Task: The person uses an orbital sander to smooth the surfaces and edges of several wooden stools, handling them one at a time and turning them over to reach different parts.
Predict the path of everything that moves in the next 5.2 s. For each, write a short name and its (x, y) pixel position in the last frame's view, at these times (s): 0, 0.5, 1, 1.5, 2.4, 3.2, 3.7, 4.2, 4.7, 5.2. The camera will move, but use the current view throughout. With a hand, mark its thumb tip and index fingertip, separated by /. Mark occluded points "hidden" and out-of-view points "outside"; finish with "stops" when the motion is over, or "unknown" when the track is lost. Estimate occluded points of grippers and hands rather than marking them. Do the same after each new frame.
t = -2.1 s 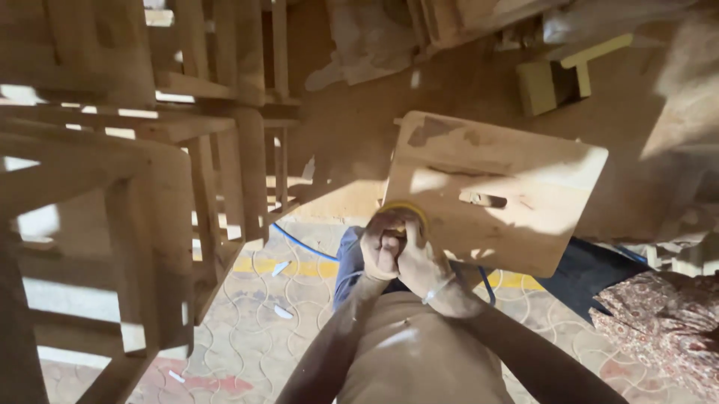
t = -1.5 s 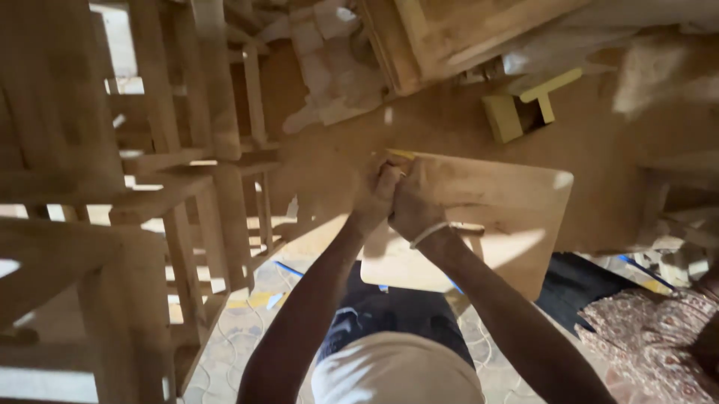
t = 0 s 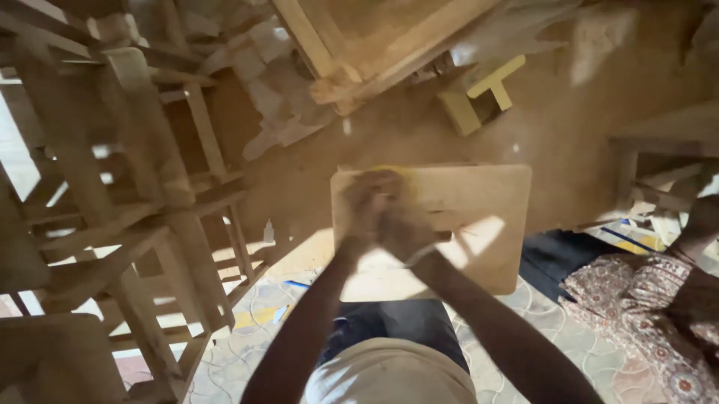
yellow and black orbital sander: (384, 191) (464, 215) (428, 213) (438, 206) (559, 231) (513, 321) (380, 329) (527, 210) (373, 196) (466, 185)
wooden stool with slotted seat: (433, 233) (433, 233) (433, 233) (433, 233) (435, 258) (439, 253) (450, 252) (445, 271) (441, 269) (437, 267)
left hand: (382, 191)/(390, 178) (468, 224)/(475, 209) (417, 224)/(432, 206) (436, 215)/(435, 196) (400, 241)/(386, 208) (402, 232)/(390, 202) (379, 214)/(390, 201) (377, 284)/(358, 275) (369, 279)/(346, 272) (366, 277)/(347, 271)
right hand: (387, 214)/(388, 201) (458, 234)/(468, 223) (416, 229)/(431, 212) (443, 222)/(449, 209) (552, 239)/(557, 213) (488, 330)/(528, 319) (374, 338)/(374, 334) (518, 229)/(551, 192) (380, 221)/(371, 173) (473, 210)/(484, 159)

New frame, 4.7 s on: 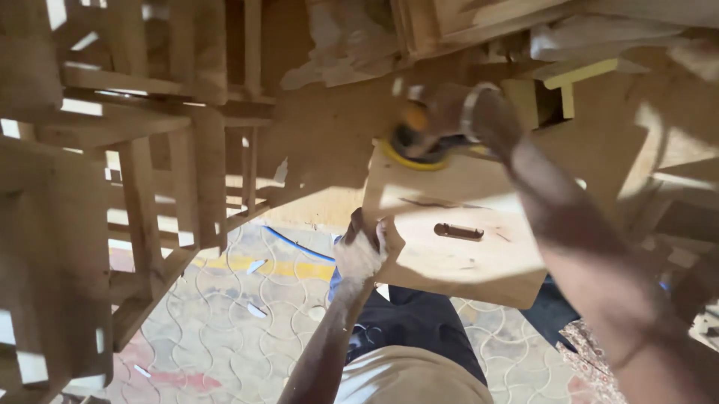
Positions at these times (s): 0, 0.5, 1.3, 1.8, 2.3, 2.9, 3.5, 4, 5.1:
yellow and black orbital sander: (415, 135) (511, 153) (362, 181) (377, 139) (373, 295) (566, 352) (506, 286) (497, 264) (447, 272)
wooden stool with slotted seat: (461, 228) (456, 225) (453, 224) (453, 224) (453, 224) (457, 234) (430, 251) (433, 243) (470, 230)
left hand: (383, 220)/(361, 209) (381, 219)/(362, 210) (290, 252)/(307, 244) (284, 253)/(305, 252) (343, 221)/(345, 214) (362, 208)/(361, 203) (325, 211)/(321, 206) (326, 204)/(323, 204) (373, 195)/(382, 208)
right hand: (415, 159)/(418, 114) (510, 181)/(539, 130) (339, 205)/(334, 187) (360, 171)/(370, 146) (367, 305)/(362, 296) (546, 348)/(593, 346) (477, 272)/(504, 258) (483, 266)/(509, 250) (446, 263)/(461, 259)

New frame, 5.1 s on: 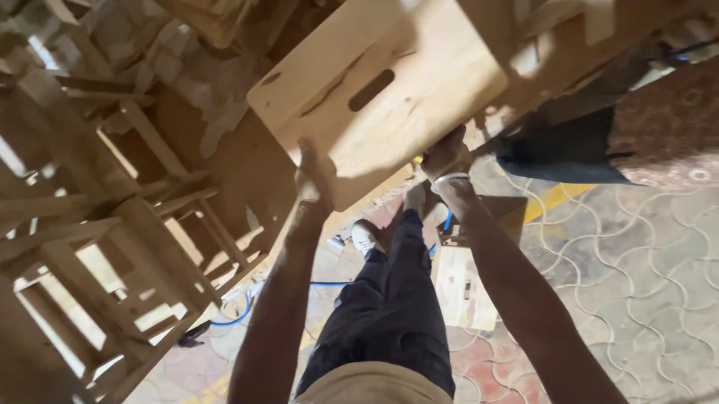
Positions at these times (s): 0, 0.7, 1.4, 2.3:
yellow and black orbital sander: (433, 155) (462, 146) (503, 251) hidden
wooden stool with slotted seat: (373, 90) (399, 80) (358, 124) (455, 84)
left hand: (301, 141)/(324, 147) (311, 133)/(328, 128) (402, 199)/(414, 185) (432, 76)/(424, 22)
right hand: (424, 148)/(435, 133) (442, 150)/(478, 130) (494, 260)/(522, 242) (433, 193)/(443, 174)

